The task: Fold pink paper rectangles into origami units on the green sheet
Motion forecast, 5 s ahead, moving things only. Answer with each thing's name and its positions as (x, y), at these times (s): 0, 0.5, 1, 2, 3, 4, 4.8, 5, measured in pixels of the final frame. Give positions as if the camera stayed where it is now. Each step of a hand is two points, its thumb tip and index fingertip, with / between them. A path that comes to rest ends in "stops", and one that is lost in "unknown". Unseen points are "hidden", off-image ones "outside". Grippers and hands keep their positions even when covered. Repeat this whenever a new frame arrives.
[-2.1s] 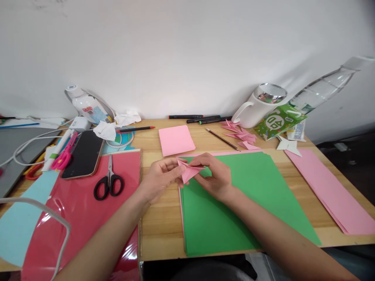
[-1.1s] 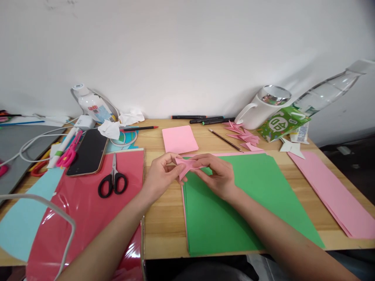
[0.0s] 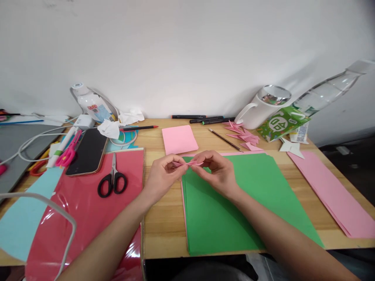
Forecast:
left hand: (191, 167)/(187, 167) (193, 165)/(185, 168) (189, 162)/(186, 173) (192, 166)/(186, 160) (183, 164)/(192, 161) (184, 159)/(182, 152) (189, 162)/(184, 172) (191, 161)/(191, 163)
right hand: (194, 167)/(196, 165) (193, 165)/(196, 164) (199, 154)/(196, 162) (192, 162)/(193, 162) (191, 169)/(192, 165) (191, 165)/(190, 161) (191, 169)/(190, 164) (194, 163)/(194, 161)

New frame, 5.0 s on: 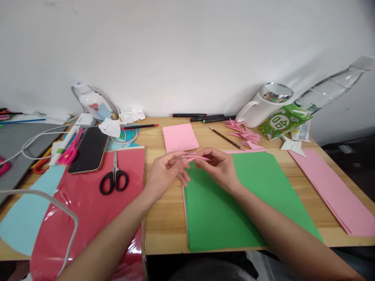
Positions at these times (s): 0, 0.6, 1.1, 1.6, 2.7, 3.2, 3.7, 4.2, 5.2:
small folded pink origami unit: (192, 158) (188, 159) (187, 162) (186, 162) (188, 162) (186, 164) (187, 170) (187, 162) (189, 162)
left hand: (191, 159)/(191, 161) (193, 164)/(186, 155) (191, 166)/(188, 158) (191, 164)/(189, 164) (189, 158)/(191, 162) (186, 157)/(190, 166) (188, 160)/(186, 170) (191, 161)/(190, 166) (196, 165)/(191, 172)
right hand: (194, 161)/(194, 159) (193, 164)/(190, 158) (192, 166)/(191, 162) (192, 165)/(190, 164) (191, 166)/(188, 163) (189, 166)/(189, 166) (191, 167)/(191, 173) (188, 167)/(192, 166) (194, 159)/(194, 157)

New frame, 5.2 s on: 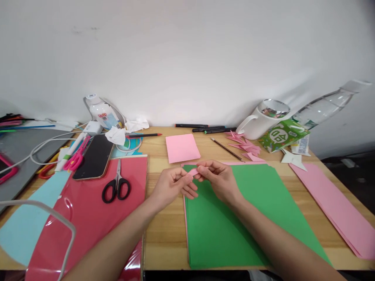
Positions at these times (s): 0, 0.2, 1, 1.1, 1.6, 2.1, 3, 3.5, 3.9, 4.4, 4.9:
small folded pink origami unit: (193, 173) (194, 172) (214, 149) (234, 143) (234, 141) hidden hidden hidden hidden hidden hidden
pink square paper sheet: (182, 148) (182, 148) (182, 148) (182, 148) (182, 148) (180, 149) (190, 156) (194, 162) (202, 164) (197, 177) (194, 173)
left hand: (199, 176)/(194, 182) (199, 176)/(194, 182) (181, 163)/(180, 163) (177, 163)/(177, 162) (172, 168)/(175, 153) (170, 165)/(171, 150) (178, 158)/(174, 147) (185, 165)/(184, 149) (193, 182)/(205, 170) (197, 176)/(194, 167) (195, 174)/(192, 163)
right hand: (197, 170)/(197, 168) (199, 168)/(197, 165) (223, 151)/(221, 155) (238, 145)/(237, 150) (200, 164)/(195, 157) (184, 161)/(179, 157) (209, 155)/(206, 160) (206, 161)/(204, 164) (213, 158)/(203, 159) (196, 174)/(199, 157) (201, 168)/(197, 161)

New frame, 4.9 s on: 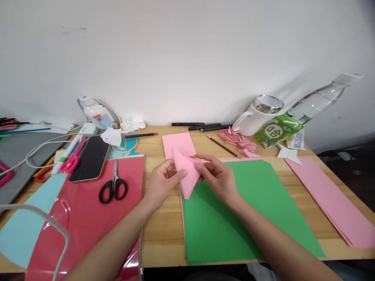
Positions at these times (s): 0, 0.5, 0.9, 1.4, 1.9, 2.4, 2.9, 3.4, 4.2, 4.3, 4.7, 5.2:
left hand: (190, 172)/(187, 161) (188, 169)/(185, 163) (191, 173)/(186, 166) (188, 171)/(181, 165) (189, 172)/(182, 166) (189, 172)/(182, 166) (189, 172)/(181, 167) (181, 164)/(179, 166) (189, 171)/(189, 170) (195, 178)/(194, 177) (198, 184)/(195, 181) (196, 185)/(194, 183)
right hand: (196, 166)/(192, 159) (192, 173)/(192, 160) (193, 171)/(196, 171) (191, 174)/(194, 173) (193, 173)/(194, 175) (193, 172)/(194, 177) (193, 172)/(194, 175) (194, 172)/(196, 179) (197, 167)/(200, 174) (198, 165)/(200, 173) stops

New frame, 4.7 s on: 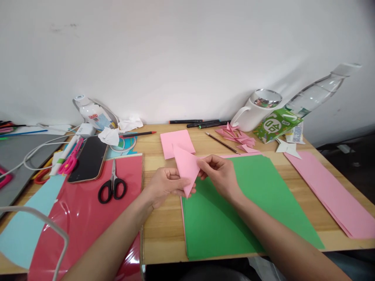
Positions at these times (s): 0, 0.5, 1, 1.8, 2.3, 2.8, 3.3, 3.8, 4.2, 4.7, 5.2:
pink square paper sheet: (187, 167) (186, 168) (184, 174) (183, 175) (183, 175) (183, 177) (184, 175) (186, 174) (190, 166) (193, 164) (188, 154)
left hand: (196, 181)/(193, 179) (195, 183)/(192, 181) (190, 173)/(191, 175) (180, 163)/(180, 164) (174, 159)/(172, 160) (169, 155)/(166, 158) (177, 161)/(177, 169) (190, 172)/(192, 177) (195, 178)/(197, 182) (199, 186)/(196, 189) (186, 165)/(185, 169)
right hand: (196, 160)/(200, 168) (195, 161)/(199, 168) (193, 165)/(197, 172) (194, 168)/(199, 176) (194, 169)/(199, 177) (193, 169)/(198, 177) (194, 168)/(200, 175) (196, 164)/(201, 172) (201, 160)/(205, 168) (203, 156)/(207, 164) (204, 158)/(202, 163)

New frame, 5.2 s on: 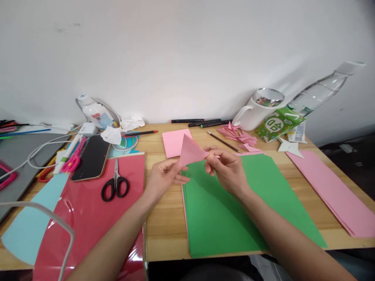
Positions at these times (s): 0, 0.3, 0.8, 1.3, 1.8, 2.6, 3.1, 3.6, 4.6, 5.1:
pink square paper sheet: (190, 152) (175, 179) (176, 174) (181, 178) (181, 176) (180, 172) (179, 167) (181, 171) (200, 174) (198, 187)
left hand: (188, 163)/(187, 167) (168, 148)/(178, 152) (176, 156)/(175, 147) (176, 155)/(176, 152) (164, 148)/(164, 148) (178, 156)/(178, 166) (186, 164)/(182, 158) (189, 166)/(186, 164) (193, 179)/(184, 194) (190, 187)/(180, 197)
right hand: (206, 157)/(204, 161) (195, 179)/(190, 180) (193, 174)/(189, 170) (190, 174)/(190, 173) (191, 173)/(193, 168) (192, 170)/(194, 167) (193, 170)/(195, 165) (191, 169)/(195, 173) (192, 172)/(195, 163) (198, 168)/(198, 155)

